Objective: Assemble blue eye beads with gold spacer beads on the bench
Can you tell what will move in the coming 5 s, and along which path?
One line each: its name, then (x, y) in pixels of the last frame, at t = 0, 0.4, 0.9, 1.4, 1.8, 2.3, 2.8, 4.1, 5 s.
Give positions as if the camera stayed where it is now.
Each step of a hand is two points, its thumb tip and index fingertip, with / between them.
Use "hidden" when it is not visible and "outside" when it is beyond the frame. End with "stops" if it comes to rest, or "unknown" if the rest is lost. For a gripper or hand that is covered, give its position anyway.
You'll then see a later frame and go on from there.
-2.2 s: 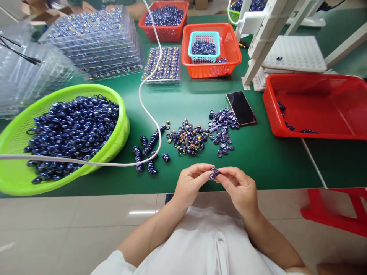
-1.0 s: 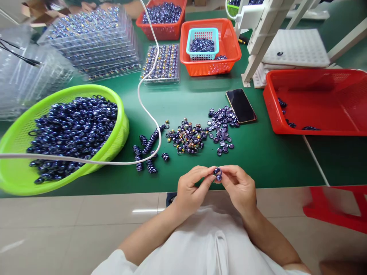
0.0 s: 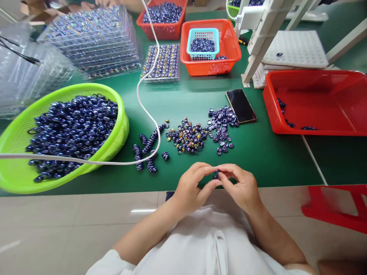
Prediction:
blue eye bead assembly: (217, 174) (216, 179) (217, 180) (216, 183) (211, 180) (158, 165) hidden hidden hidden
pile of blue bead caps: (222, 126) (222, 126) (222, 126) (222, 126) (222, 126) (222, 126) (222, 124) (232, 141) (233, 145)
left hand: (217, 180)/(219, 171) (217, 174)/(214, 178) (224, 190)/(219, 169) (225, 193)/(224, 178) (218, 193)/(217, 175) (156, 168)/(155, 161) (124, 151)/(122, 141) (168, 161)/(163, 151) (169, 155)/(160, 139)
right hand: (220, 174)/(217, 170) (220, 177)/(217, 170) (220, 181)/(215, 178) (219, 185)/(213, 183) (213, 183)/(209, 181) (194, 187)/(183, 170) (220, 133)/(216, 128) (223, 160)/(216, 154) (200, 154)/(195, 151)

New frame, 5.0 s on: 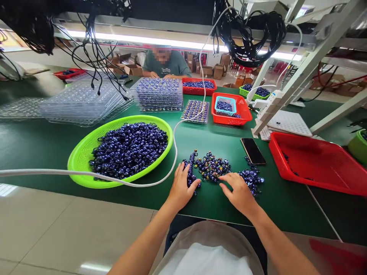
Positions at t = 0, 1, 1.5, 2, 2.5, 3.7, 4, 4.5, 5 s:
blue eye bead with gold spacer: hidden (223, 199) (227, 205) (226, 197) (226, 192) (223, 199) (224, 197) stops
left hand: (196, 179)/(190, 165) (206, 196)/(209, 187) (229, 199)/(227, 197) (227, 197)/(225, 190) (227, 193)/(224, 190) (200, 186)/(201, 180) (197, 183)/(200, 182) (194, 182)/(199, 180) (222, 187)/(224, 184)
right hand: (223, 183)/(219, 180) (226, 195)/(220, 191) (230, 201)/(225, 199) (226, 201)/(222, 192) (229, 195)/(228, 192) (228, 200)/(225, 199) stops

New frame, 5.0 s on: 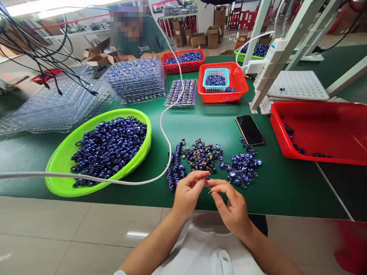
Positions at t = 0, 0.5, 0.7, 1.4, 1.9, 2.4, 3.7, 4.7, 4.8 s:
blue eye bead with gold spacer: (210, 192) (216, 195) (220, 195) (221, 188) (218, 188) (218, 187) (219, 188) (217, 193) (217, 193)
small dark blue ring: (207, 178) (214, 182) (215, 186) (217, 188) (217, 188) hidden (219, 187) hidden hidden
left hand: (207, 179)/(210, 175) (217, 186)/(215, 177) (217, 191)/(217, 183) (217, 193)/(221, 185) (217, 191)/(222, 183) (218, 190)/(222, 183) (217, 189)/(222, 185) stops
right hand: (215, 195)/(211, 194) (221, 199)/(218, 197) (225, 197)/(222, 196) (225, 187)/(224, 190) (221, 187)/(221, 190) (218, 185)/(222, 188) (225, 192)/(222, 191) (229, 196)/(219, 192) (229, 198)/(218, 196)

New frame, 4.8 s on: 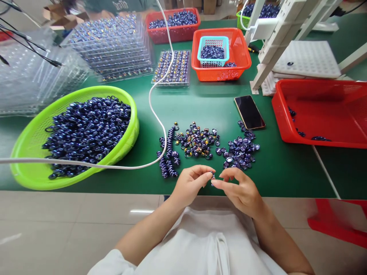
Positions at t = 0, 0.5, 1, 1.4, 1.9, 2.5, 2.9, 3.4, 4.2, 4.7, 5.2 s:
blue eye bead with gold spacer: (213, 180) (215, 179) (213, 182) (214, 182) (217, 182) (216, 185) (212, 178) (206, 173) (207, 171) (207, 173) (209, 174)
small dark blue ring: hidden hidden (216, 179) (217, 179) (218, 178) (218, 181) (213, 174) (208, 169) stops
round blue bead cap: hidden hidden hidden hidden hidden hidden (230, 160) (227, 164) (216, 172) (213, 176) (215, 176)
left hand: (213, 174)/(215, 173) (214, 176)/(217, 175) (212, 180)/(219, 175) (212, 180)/(219, 175) (213, 181)/(221, 175) (214, 182)/(221, 181) (210, 176)/(213, 173) (209, 170)/(210, 168) (210, 170)/(210, 167) (210, 172)/(209, 167) (212, 173)/(210, 168)
right hand: (225, 184)/(213, 183) (223, 184)/(220, 182) (223, 182)/(217, 180) (222, 181)/(217, 179) (220, 178)/(217, 179) (219, 180)/(218, 183) (235, 166)/(230, 163) (231, 167)/(228, 166) (218, 175)/(213, 170) (216, 181)/(212, 171) (219, 180)/(215, 173)

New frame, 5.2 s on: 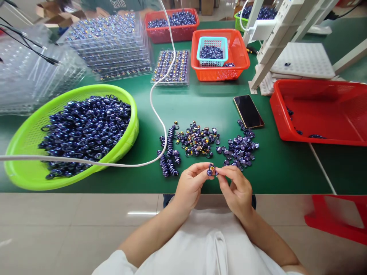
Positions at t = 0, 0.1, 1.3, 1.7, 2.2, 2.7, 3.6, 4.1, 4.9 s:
blue eye bead with gold spacer: (210, 172) (211, 173) (215, 171) (216, 175) (215, 178) (218, 176) (215, 182) (208, 181) hidden
left hand: (213, 171)/(211, 166) (213, 171)/(211, 166) (213, 173)/(217, 166) (213, 175)/(219, 169) (209, 178)/(219, 173) (215, 178)/(216, 177) (221, 188)/(222, 177) (215, 190)/(213, 175) (122, 135)/(113, 125)
right hand: (220, 177)/(216, 171) (219, 177)/(216, 170) (218, 171)/(217, 167) (216, 172)/(215, 167) (216, 174)/(212, 169) (221, 177)/(218, 172) (218, 185)/(211, 182) (210, 185)/(203, 179) (211, 163)/(208, 166)

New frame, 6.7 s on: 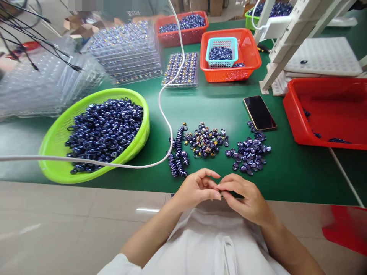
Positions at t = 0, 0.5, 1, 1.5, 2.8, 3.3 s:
blue eye bead with gold spacer: (221, 194) (219, 189) (216, 187) (217, 186) (220, 182) (221, 179)
small dark blue ring: hidden hidden hidden (214, 171) (220, 182) (221, 178)
left hand: (223, 196)/(218, 179) (196, 174)/(198, 168) (189, 161)/(191, 164) (214, 173)/(215, 169) (220, 184)/(225, 179) (221, 184)/(222, 178)
right hand: (225, 192)/(217, 189) (224, 189)/(222, 192) (222, 186)/(221, 190) (223, 189)/(221, 190) (224, 181)/(225, 185) (224, 180)/(226, 184)

